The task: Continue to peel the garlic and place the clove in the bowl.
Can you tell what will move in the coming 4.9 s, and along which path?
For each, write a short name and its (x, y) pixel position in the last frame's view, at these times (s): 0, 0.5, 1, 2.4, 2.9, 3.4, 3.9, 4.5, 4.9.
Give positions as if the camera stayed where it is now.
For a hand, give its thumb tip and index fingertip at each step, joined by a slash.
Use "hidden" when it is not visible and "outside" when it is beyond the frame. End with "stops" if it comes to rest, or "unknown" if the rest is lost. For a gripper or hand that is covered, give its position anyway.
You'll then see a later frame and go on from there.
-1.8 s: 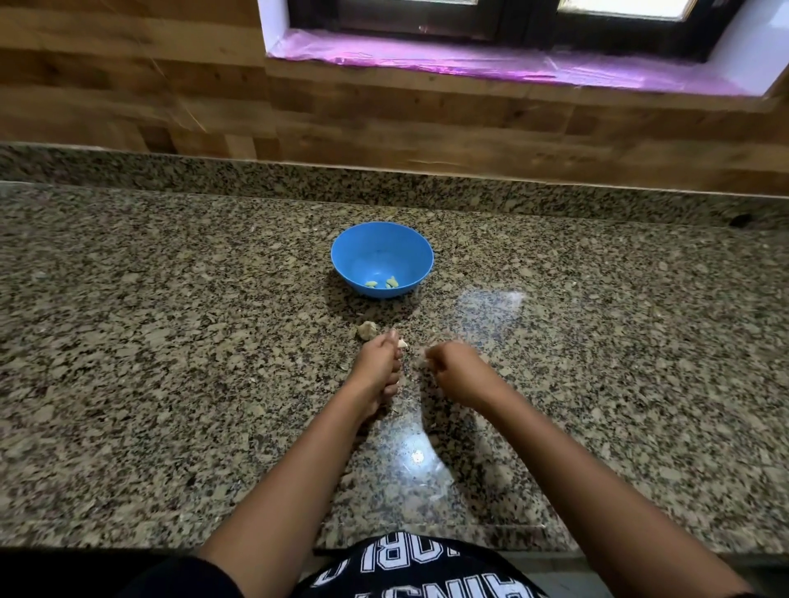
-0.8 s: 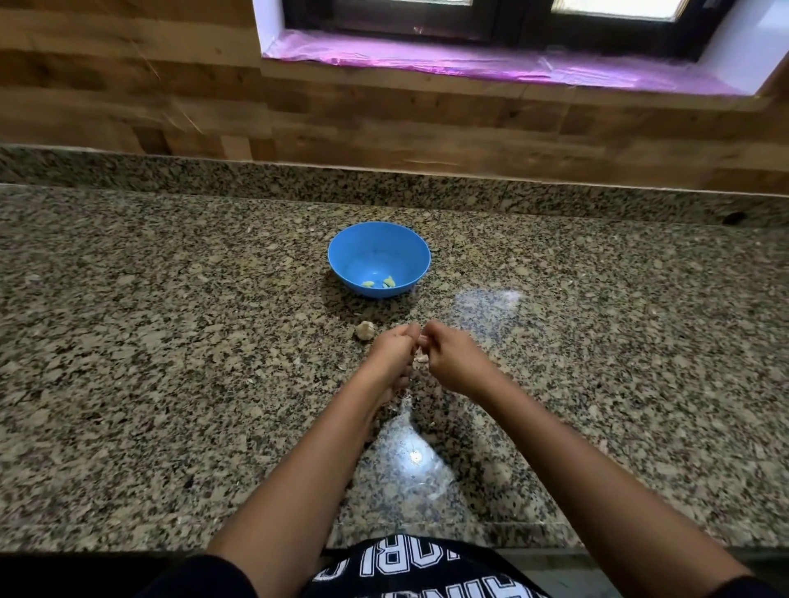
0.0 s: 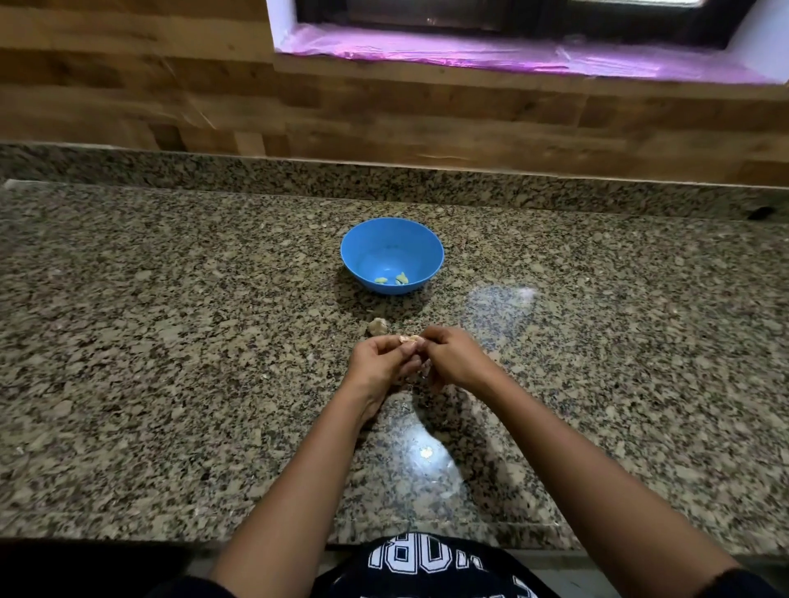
garlic clove: (412, 339) (377, 343) (415, 349) (427, 349) (428, 366) (433, 362) (433, 358) (429, 356) (425, 353)
left hand: (416, 347)/(419, 345) (384, 349)/(376, 343) (414, 352)/(416, 345) (371, 344)/(376, 343) (425, 358)/(429, 364) (426, 351)/(431, 362) (423, 352)/(427, 351) (419, 357)/(411, 348) (426, 357)/(416, 347)
right hand: (418, 338)/(413, 351) (395, 332)/(400, 341) (426, 354)/(421, 363) (430, 354)/(427, 355) (433, 370)/(434, 374) (437, 367)/(437, 373) (453, 372)/(442, 370) (440, 364)/(430, 366) (432, 358)/(429, 356)

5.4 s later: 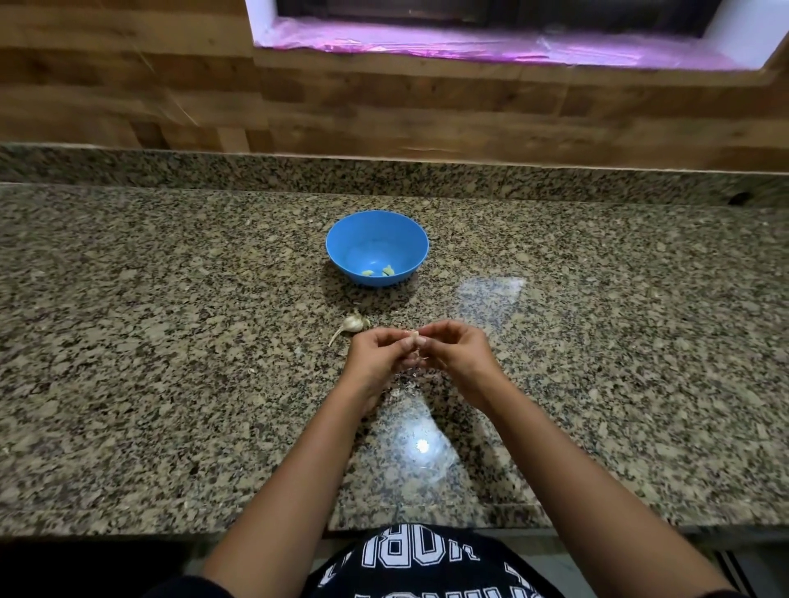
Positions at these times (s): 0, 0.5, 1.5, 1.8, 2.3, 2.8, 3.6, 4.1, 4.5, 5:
garlic clove: (415, 335) (417, 333) (440, 327) stops
bunch of garlic skins: hidden hidden (419, 344) (419, 344) (403, 361) (387, 378) (421, 362) (426, 355) (429, 355) (414, 361)
left hand: (413, 342)/(415, 339) (416, 332)/(415, 337) (399, 354)/(404, 346) (399, 351)/(405, 339) (368, 370)/(361, 344) (380, 378)/(360, 342) (416, 364)/(399, 332) (398, 367)/(394, 352) (408, 359)/(397, 338) (384, 381)/(391, 364)
right hand: (417, 342)/(418, 337) (418, 334)/(415, 333) (444, 326)/(440, 325) (451, 318)/(445, 311) (374, 368)/(390, 323) (388, 394)/(375, 372) (431, 363)/(421, 356) (440, 356)/(427, 353) (440, 357)/(427, 353) (423, 363)/(412, 360)

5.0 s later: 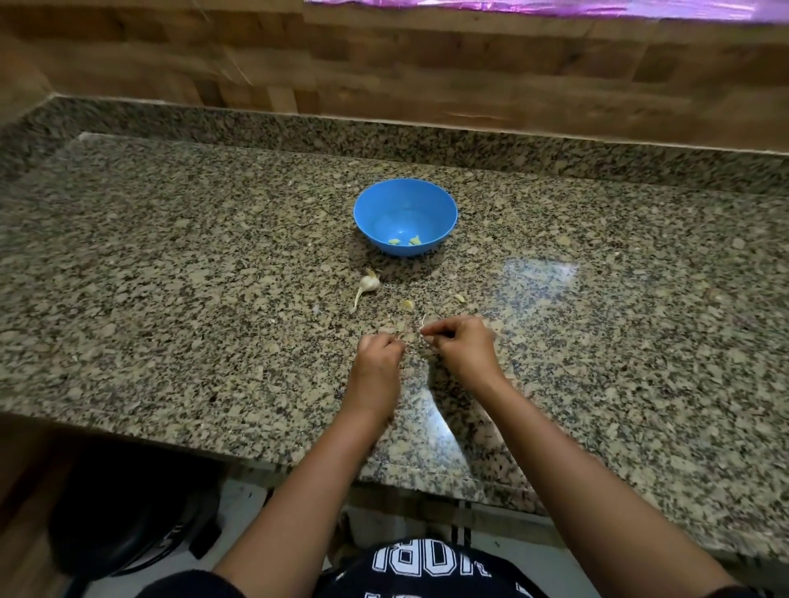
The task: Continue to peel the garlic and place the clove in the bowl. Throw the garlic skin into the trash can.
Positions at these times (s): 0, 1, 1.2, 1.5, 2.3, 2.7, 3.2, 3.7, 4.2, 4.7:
garlic clove: (460, 297) hidden hidden hidden hidden hidden hidden (458, 297) (423, 235) hidden
bunch of garlic skins: (423, 333) outside (11, 490) (87, 496) hidden hidden hidden hidden hidden hidden
left hand: (391, 348)/(402, 332) outside (8, 519)/outside (64, 535)/(69, 531) outside outside (241, 285)/(247, 280) (458, 300)/(456, 290) (433, 225)/(430, 226) (405, 267)/(404, 261)
right hand: (431, 336)/(421, 332) outside outside (77, 501)/(73, 501) outside outside (290, 282)/(282, 276) (497, 296)/(488, 284) (490, 271)/(482, 261) (452, 274)/(447, 265)

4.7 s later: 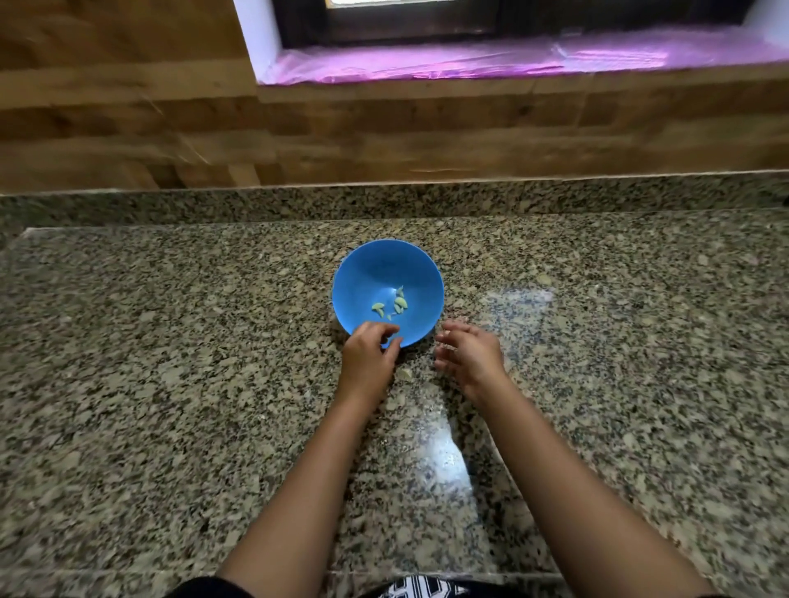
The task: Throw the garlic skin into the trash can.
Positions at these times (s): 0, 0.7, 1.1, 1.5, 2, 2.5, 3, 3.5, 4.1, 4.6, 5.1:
garlic clove: hidden hidden (426, 379) (426, 378) (426, 375) (426, 373) (423, 357) (427, 365) (427, 373) (424, 372) (435, 370)
left hand: (397, 335)/(394, 327) (409, 371)/(407, 360) (419, 378)/(421, 369) (423, 396)/(410, 360) (419, 396)/(410, 368) (423, 360)/(422, 374) (421, 350)/(422, 369) (422, 367)/(426, 375) (423, 370)/(431, 377) (422, 369)/(428, 372) (431, 369)/(431, 362)
right hand: (445, 334)/(439, 326) (438, 336)/(431, 328) (426, 384)/(422, 386) (439, 382)/(433, 387) (440, 383)/(432, 388) (426, 373)/(425, 380) (426, 366)/(429, 384) (428, 368)/(427, 384) (433, 377)/(430, 388) (428, 372)/(427, 380) (440, 371)/(431, 382)

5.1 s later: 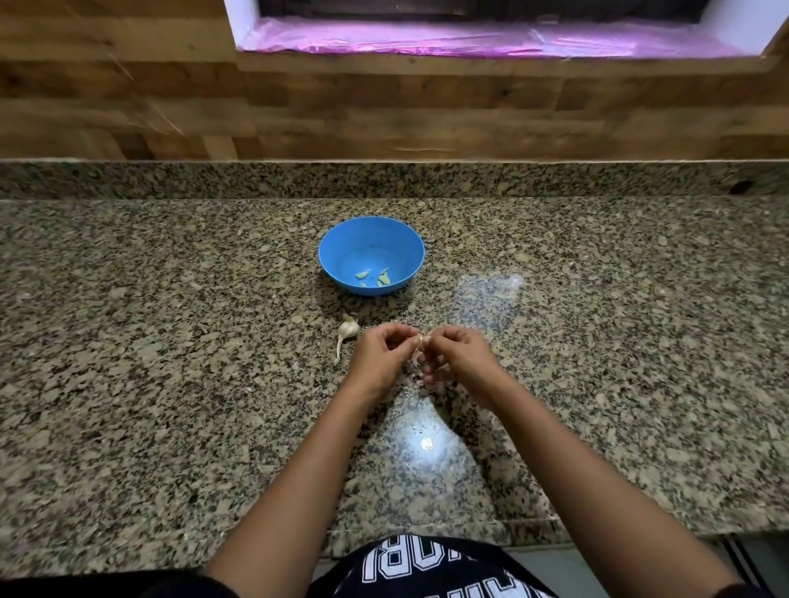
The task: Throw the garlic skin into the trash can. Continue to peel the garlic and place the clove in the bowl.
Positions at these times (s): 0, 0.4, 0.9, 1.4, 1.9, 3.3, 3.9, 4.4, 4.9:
garlic clove: (423, 339) (403, 342) (429, 325) hidden hidden hidden hidden hidden hidden
bunch of garlic skins: hidden (429, 339) (469, 344) (450, 347) (449, 370) outside hidden hidden hidden
left hand: (420, 338)/(419, 332) (405, 341)/(406, 335) (428, 321)/(427, 308) (434, 358)/(374, 321) (406, 384)/(414, 363) outside outside outside outside
right hand: (428, 339)/(420, 350) (429, 336)/(429, 348) (468, 347)/(481, 349) (449, 344)/(466, 343) (448, 365)/(462, 362) outside outside outside (13, 387)/(2, 380)

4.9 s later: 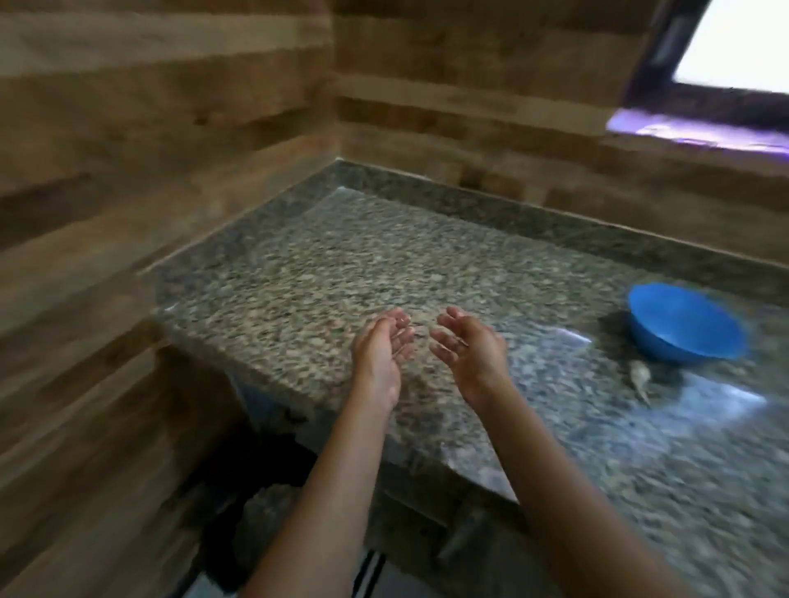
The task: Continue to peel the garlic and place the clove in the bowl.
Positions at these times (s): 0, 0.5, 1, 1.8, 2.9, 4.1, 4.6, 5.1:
garlic bulb with stem: (639, 374) (639, 374) (639, 374) (679, 379) (706, 376) hidden (648, 372) (648, 372)
left hand: (391, 318)/(403, 311) (655, 362)/(671, 357) (630, 362)/(633, 352) (682, 390)/(673, 368) (709, 379)/(702, 355) (684, 386)/(687, 395) (696, 425)/(684, 404) (696, 440)/(687, 409)
right hand: (453, 318)/(443, 311) (705, 381)/(709, 379) (701, 391)/(702, 396) (695, 372)/(687, 369) (715, 377)/(709, 366) (691, 398)/(682, 386) (726, 443)/(717, 445) (712, 434)/(698, 425)

